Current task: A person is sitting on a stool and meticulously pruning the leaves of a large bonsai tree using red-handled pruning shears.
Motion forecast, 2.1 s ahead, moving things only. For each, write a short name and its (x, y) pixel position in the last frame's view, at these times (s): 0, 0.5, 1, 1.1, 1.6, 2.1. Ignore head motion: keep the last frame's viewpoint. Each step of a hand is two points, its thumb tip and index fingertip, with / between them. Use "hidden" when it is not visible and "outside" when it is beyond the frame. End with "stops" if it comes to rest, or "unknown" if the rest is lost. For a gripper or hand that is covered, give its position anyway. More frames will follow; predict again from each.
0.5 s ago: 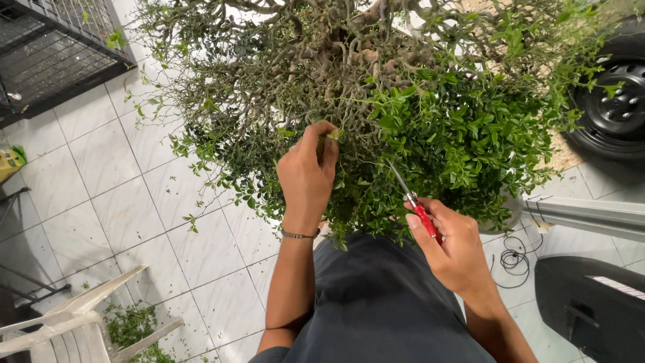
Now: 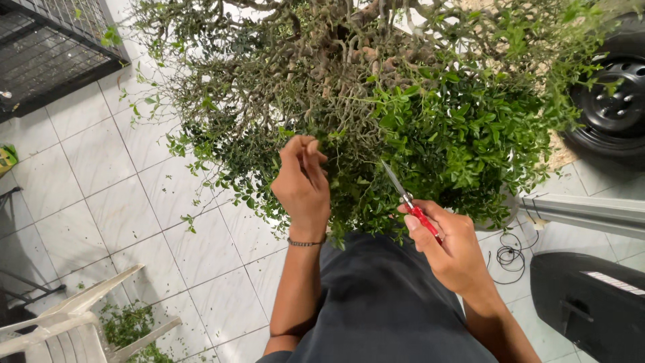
red-handled pruning shears: (412, 205) (422, 204) (426, 209) (426, 210) (458, 220) (400, 228)
left hand: (312, 153)/(313, 145) (350, 132)/(349, 132) (345, 130)/(346, 131) (339, 138)/(341, 134) (244, 210)/(259, 215) (281, 206)/(277, 192)
right hand: (411, 225)/(404, 217) (423, 226)/(410, 216) (425, 230)/(415, 217) (425, 231)/(416, 217) (460, 239)/(435, 229) (404, 246)/(388, 240)

